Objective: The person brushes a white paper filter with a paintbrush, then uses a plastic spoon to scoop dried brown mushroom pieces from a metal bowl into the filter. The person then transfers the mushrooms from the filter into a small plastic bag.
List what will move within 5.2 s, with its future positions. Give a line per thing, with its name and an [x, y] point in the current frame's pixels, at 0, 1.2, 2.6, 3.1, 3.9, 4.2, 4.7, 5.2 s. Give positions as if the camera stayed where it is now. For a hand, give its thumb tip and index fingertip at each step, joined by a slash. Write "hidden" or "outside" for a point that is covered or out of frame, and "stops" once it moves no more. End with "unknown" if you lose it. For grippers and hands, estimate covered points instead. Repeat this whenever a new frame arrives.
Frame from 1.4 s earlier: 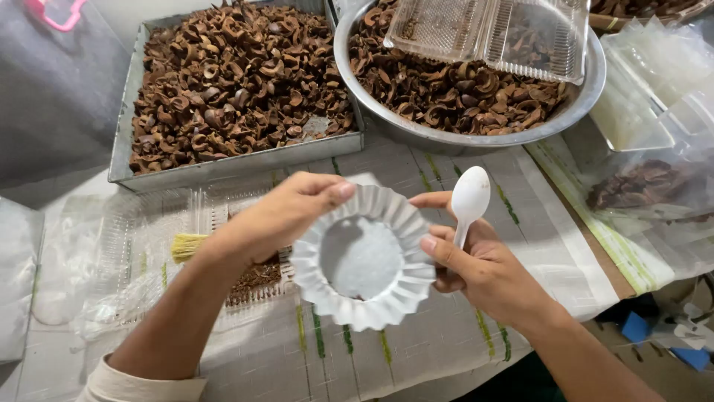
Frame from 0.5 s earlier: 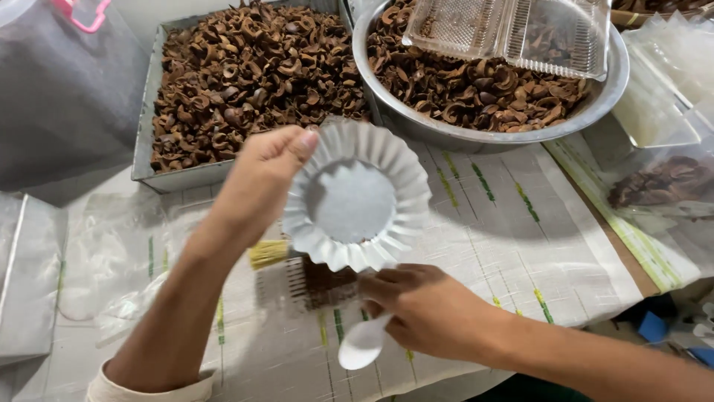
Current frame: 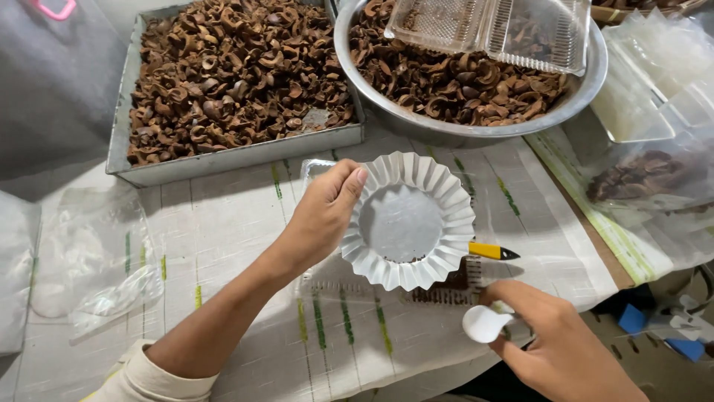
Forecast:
white fluted filter cup: [406, 221] [408, 201] [436, 206] [440, 200] [444, 200] [442, 197] [446, 200] [442, 195]
white plastic spoon: [493, 323] [657, 322] [487, 361] [450, 344] [507, 330] [453, 361] stops
yellow-handled paintbrush: [474, 249] [535, 236] [450, 275] [432, 267] [493, 229] [435, 274] stops
left hand: [364, 174]/[374, 195] [364, 170]/[370, 185] [387, 190]/[403, 176] [385, 186]/[403, 169] [392, 195]/[407, 165] [388, 192]/[403, 167] [390, 203]/[401, 164] [388, 198]/[403, 175]
right hand: [491, 334]/[482, 307] [565, 275]/[574, 253] [440, 286]/[429, 249] [429, 282]/[414, 243] [486, 245]/[486, 214] [432, 295]/[421, 261] [445, 302]/[428, 255] [446, 309]/[433, 264]

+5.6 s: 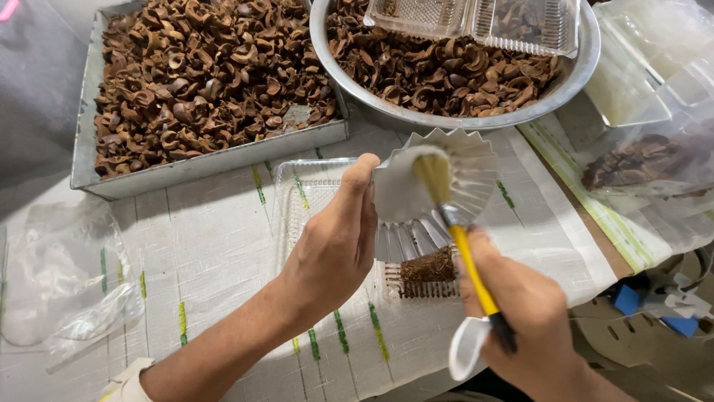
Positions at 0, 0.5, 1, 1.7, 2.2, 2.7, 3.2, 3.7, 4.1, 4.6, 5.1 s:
white fluted filter cup: [430, 192] [426, 192] [430, 188] [451, 194] [438, 188] [439, 185] [447, 189] [450, 190] [448, 192] [446, 189] [454, 191]
white plastic spoon: [471, 342] [522, 328] [519, 362] [575, 355] [512, 359] [526, 334] [570, 347] [544, 361] [573, 348] [571, 346] [494, 355]
yellow-handled paintbrush: [463, 246] [494, 223] [484, 268] [499, 263] [462, 284] [486, 256] [527, 258] [499, 283] [525, 271] [521, 267] [485, 282]
left hand: [372, 204]/[380, 165] [369, 200]/[377, 165] [374, 211]/[378, 178] [375, 213]/[385, 194] [372, 214]/[377, 180] [372, 210]/[379, 178] [380, 217]/[391, 186] [386, 218]/[398, 195] [392, 215]/[401, 189] [390, 215]/[396, 188] [393, 222]/[401, 192]
right hand: [470, 279]/[464, 236] [490, 238]/[499, 178] [480, 282]/[472, 238] [497, 281]/[470, 244] [524, 301]/[432, 266] [515, 274]/[458, 236] [513, 285]/[488, 220] [499, 304]/[469, 244] [511, 282]/[507, 255] [511, 280]/[477, 230] [481, 286]/[462, 239]

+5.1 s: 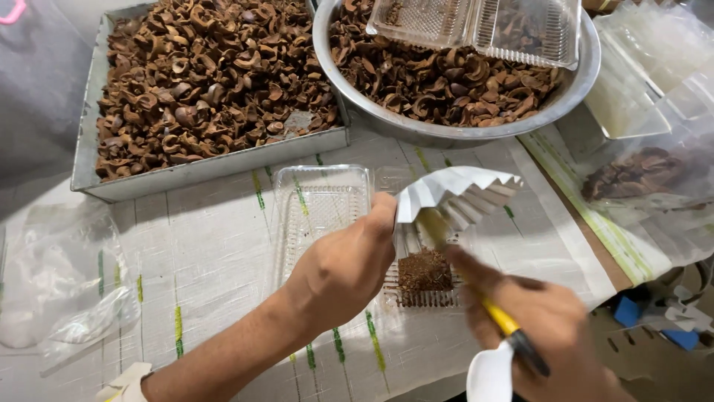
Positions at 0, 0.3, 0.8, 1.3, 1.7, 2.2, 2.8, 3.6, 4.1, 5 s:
white fluted filter cup: [453, 203] [458, 208] [475, 235] [470, 217] [473, 223] [469, 221] [464, 208] [473, 212] [470, 211] [468, 220]
white plastic spoon: [492, 372] [580, 371] [526, 386] [546, 387] [569, 397] [512, 394] [536, 388] [521, 387] [519, 392] [504, 390]
yellow-handled paintbrush: [483, 296] [493, 294] [494, 321] [504, 320] [518, 329] [479, 330] [502, 329] [498, 323] [484, 331] [491, 334]
left hand: [391, 233]/[400, 202] [395, 236]/[399, 215] [400, 247]/[404, 235] [386, 235]/[392, 222] [387, 238]/[399, 224] [379, 232]/[383, 226] [379, 230]/[386, 219] [393, 240]/[400, 219] [400, 247]/[401, 216] [398, 260]/[400, 230]
right hand: [480, 300]/[461, 252] [484, 287]/[447, 251] [481, 306]/[466, 273] [483, 312]/[469, 278] [515, 310]/[496, 275] [465, 322]/[448, 277] [481, 311]/[467, 266] [491, 307]/[466, 260] [479, 329]/[456, 282] [528, 357]/[464, 282]

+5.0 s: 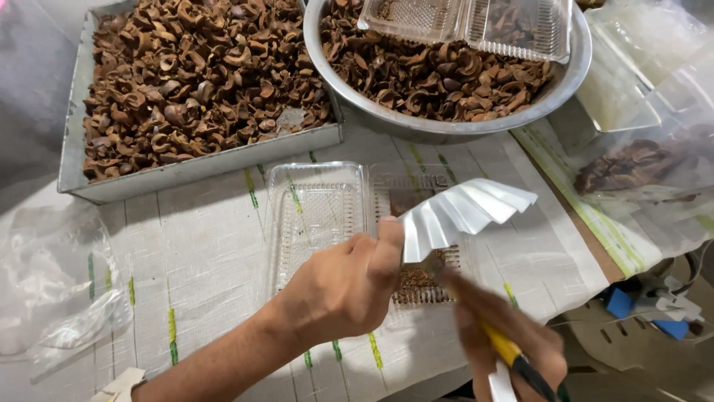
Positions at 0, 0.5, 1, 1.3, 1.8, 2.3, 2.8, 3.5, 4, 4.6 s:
white fluted filter cup: [463, 214] [447, 203] [452, 206] [448, 203] [451, 204] [464, 212] [438, 197] [439, 201] [433, 201] [439, 210]
white plastic spoon: [501, 384] [576, 376] [574, 385] [528, 371] [540, 374] [558, 390] [537, 393] [495, 376] [490, 367] [509, 363]
yellow-handled paintbrush: [488, 328] [552, 282] [491, 312] [509, 282] [505, 297] [520, 322] [490, 326] [463, 299] [482, 276] [495, 283]
left hand: [392, 256]/[395, 226] [390, 236]/[395, 205] [398, 244]/[389, 212] [388, 240]/[390, 209] [386, 250]/[388, 214] [385, 251]/[381, 226] [381, 227]/[371, 202] [381, 227]/[385, 196] [375, 241]/[367, 202] [386, 251]/[385, 210]
right hand: [524, 350]/[460, 277] [517, 284]/[523, 250] [481, 310]/[455, 282] [511, 282]/[494, 254] [483, 287]/[472, 254] [491, 311]/[471, 270] [477, 318]/[449, 283] [451, 309]/[436, 275] [477, 292]/[474, 253] [489, 294]/[466, 266]

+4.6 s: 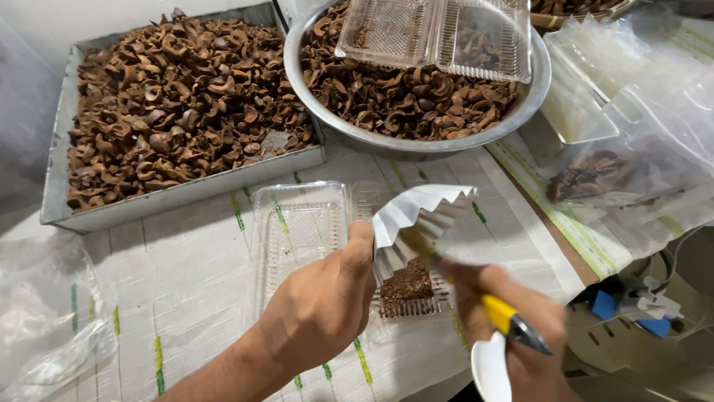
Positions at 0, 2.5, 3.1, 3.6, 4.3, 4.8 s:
white fluted filter cup: [418, 223] [365, 258] [373, 259] [374, 262] [372, 262] [364, 266]
white plastic spoon: [491, 366] hidden [528, 310] [525, 294] [500, 239] [486, 226]
yellow-handled paintbrush: [474, 290] hidden [495, 244] [524, 234] [470, 206] [460, 201]
left hand: [372, 265]/[368, 226] [327, 257]/[314, 234] [329, 259]/[320, 234] [330, 259]/[325, 237] [325, 255]/[326, 238] [318, 256]/[316, 236]

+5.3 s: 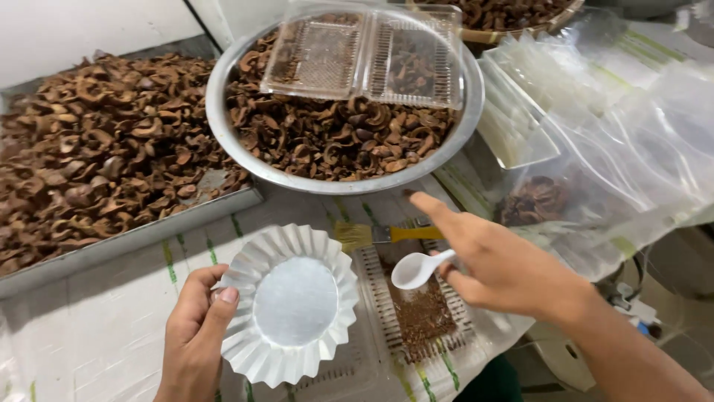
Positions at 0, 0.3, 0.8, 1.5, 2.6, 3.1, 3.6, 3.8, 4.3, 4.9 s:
white fluted filter cup: [290, 304] [284, 277] [292, 283] [283, 271] [272, 259] [271, 260] [272, 262] [275, 262] [279, 266] [284, 268]
white plastic spoon: [425, 266] [412, 227] [345, 165] [327, 159] [311, 146] [292, 133] [275, 199] [306, 152] [302, 165] [302, 157]
spoonful of dried brown mushroom pieces: hidden hidden hidden hidden [287, 147] [269, 134] [280, 276] [281, 278] [282, 280] [288, 280]
left hand: [226, 291]/[236, 272] [215, 253]/[232, 246] [241, 240]/[257, 242] [232, 232]/[250, 236] [212, 229]/[231, 229] [212, 230]/[230, 228] [213, 231]/[231, 231] [216, 232]/[232, 234] [224, 230]/[241, 234] [230, 233]/[246, 234]
right hand: [447, 269]/[412, 201] [446, 238]/[407, 227] [385, 148]/[377, 164] [370, 141]/[357, 161] [318, 147]/[317, 147] [310, 138]/[308, 140] [299, 188]/[289, 192] [338, 158]/[326, 166] [345, 149]/[330, 169] [337, 150]/[326, 163]

